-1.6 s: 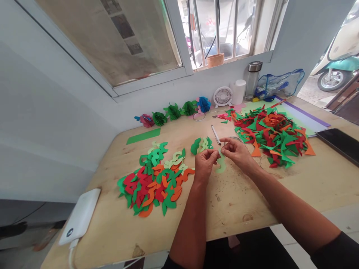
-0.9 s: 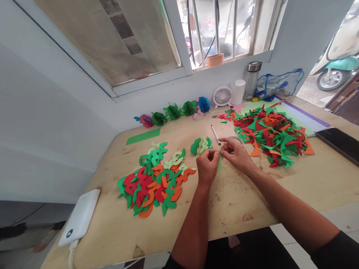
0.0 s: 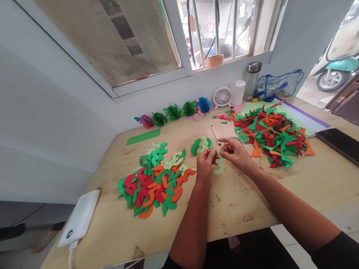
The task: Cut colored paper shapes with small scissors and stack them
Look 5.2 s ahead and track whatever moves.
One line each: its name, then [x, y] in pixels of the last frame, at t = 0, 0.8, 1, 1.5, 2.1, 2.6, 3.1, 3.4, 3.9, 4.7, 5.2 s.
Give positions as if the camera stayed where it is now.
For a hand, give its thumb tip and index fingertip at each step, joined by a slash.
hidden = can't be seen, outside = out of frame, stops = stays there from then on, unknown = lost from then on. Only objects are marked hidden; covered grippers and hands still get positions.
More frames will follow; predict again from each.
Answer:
light green curved paper cutout: [219, 164] [225, 158] [221, 156] [215, 154] [215, 155] [215, 155] [216, 154] [216, 154] [215, 153] [213, 151] [217, 151]
left hand: [218, 149]/[217, 156] [227, 155]/[225, 158] [222, 153]/[220, 156] [215, 149]/[213, 151] [214, 149]/[214, 150] [215, 149]/[214, 149] [215, 150]/[213, 148] [216, 150]/[213, 149] [215, 150]/[212, 148] [214, 152]/[208, 147] [216, 150]/[209, 147]
right hand: [220, 153]/[217, 142] [225, 145]/[225, 137] [226, 143]/[226, 137] [219, 150]/[217, 151] [218, 152]/[217, 155] [218, 153]/[215, 156] [219, 152]/[216, 154] [220, 151]/[216, 153] [221, 151]/[216, 153] [220, 152]/[215, 154] [223, 149]/[218, 149]

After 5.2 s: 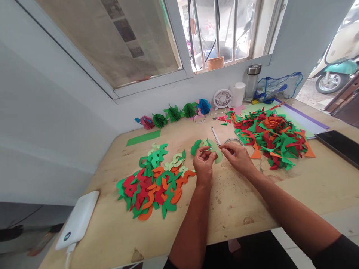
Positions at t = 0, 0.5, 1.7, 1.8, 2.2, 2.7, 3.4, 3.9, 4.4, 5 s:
light green curved paper cutout: [217, 152] [217, 153] [220, 153] [221, 151] [229, 146] [223, 150] [217, 148] stops
left hand: [216, 152]/[209, 149] [218, 151]/[213, 149] [221, 153]/[219, 157] [222, 153]/[219, 156] [220, 153]/[219, 155] [229, 156]/[227, 160] [220, 153]/[219, 155] [221, 153]/[220, 156] stops
right hand: [223, 150]/[218, 150] [221, 152]/[219, 155] [221, 152]/[223, 156] [223, 150]/[225, 156] [229, 142]/[230, 146] [223, 146]/[224, 152] [242, 136]/[239, 137] [236, 144]/[233, 142] [233, 143]/[233, 146] [233, 142]/[233, 144]

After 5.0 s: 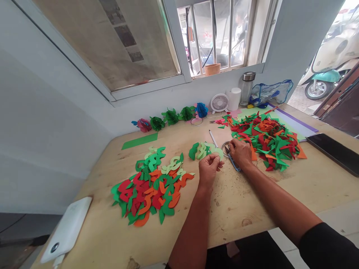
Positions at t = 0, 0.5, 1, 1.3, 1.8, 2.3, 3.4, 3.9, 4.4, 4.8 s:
light green curved paper cutout: [217, 152] [224, 153] [223, 152] [216, 151] [217, 148] [212, 144] stops
left hand: [221, 156]/[220, 159] [231, 158]/[227, 161] [229, 157]/[226, 159] [220, 154]/[219, 156] [221, 155]/[219, 156] [218, 153]/[217, 156] stops
right hand: [230, 144]/[230, 147] [229, 145]/[229, 147] [232, 140]/[231, 143] [227, 144]/[226, 147] [220, 149]/[222, 154] [218, 151]/[219, 154] [218, 152]/[218, 156] [218, 152]/[217, 156] stops

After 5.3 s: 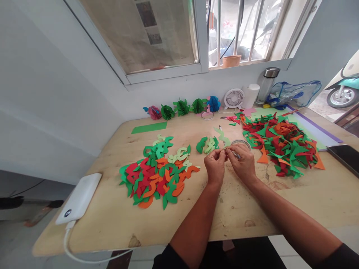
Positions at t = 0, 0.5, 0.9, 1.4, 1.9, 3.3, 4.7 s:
light green curved paper cutout: [223, 138] [223, 141] [220, 143] [222, 147] [224, 142] [214, 142] [217, 143]
right hand: [228, 150]/[225, 152] [228, 150]/[226, 152] [228, 150]/[225, 152] [229, 148]/[228, 151] [233, 145]/[233, 148] [229, 150]/[227, 153] [228, 151]/[224, 152]

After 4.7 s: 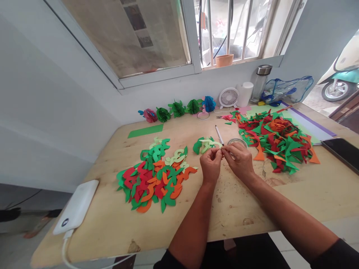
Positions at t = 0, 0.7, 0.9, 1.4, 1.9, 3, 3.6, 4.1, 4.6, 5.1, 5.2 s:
light green curved paper cutout: [212, 143] [217, 142] [220, 143] [220, 141] [220, 141] [216, 147] [224, 156] [224, 158] [236, 163] [242, 162] [242, 162]
left hand: [222, 151]/[223, 152] [222, 151]/[223, 152] [223, 151]/[224, 152] [225, 150]/[225, 154] [222, 148]/[220, 148] [221, 150]/[220, 149] [227, 151]/[223, 153] [222, 151]/[220, 153] [236, 160]/[233, 163] [239, 167]/[238, 168] [239, 167]/[238, 168]
right hand: [224, 150]/[220, 152] [229, 146]/[225, 144] [230, 143]/[227, 149] [226, 146]/[227, 154] [227, 146]/[227, 153] [223, 151]/[222, 153] [228, 148]/[227, 153] [242, 144]/[240, 144] [240, 144]/[237, 145] stops

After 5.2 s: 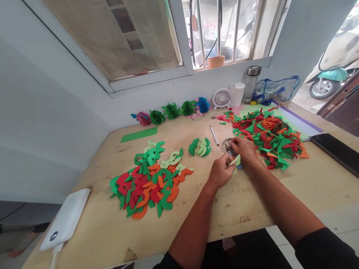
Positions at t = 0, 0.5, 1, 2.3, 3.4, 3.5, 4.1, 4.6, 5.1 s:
light green curved paper cutout: [236, 161] [238, 162] [224, 159] [221, 162] stops
left hand: [234, 165]/[233, 167] [235, 167]/[236, 168] [224, 153]/[221, 156] [216, 149]/[217, 153] [217, 148]/[217, 150] [217, 148]/[217, 150] [216, 149]/[217, 152] [215, 149]/[216, 152] [218, 150]/[219, 153]
right hand: [232, 143]/[232, 145] [232, 143]/[231, 145] [232, 137]/[232, 140] [219, 149]/[219, 153] [219, 148]/[216, 151] [219, 148]/[216, 151] [218, 148]/[216, 152] [218, 151]/[213, 153] [220, 149]/[218, 151]

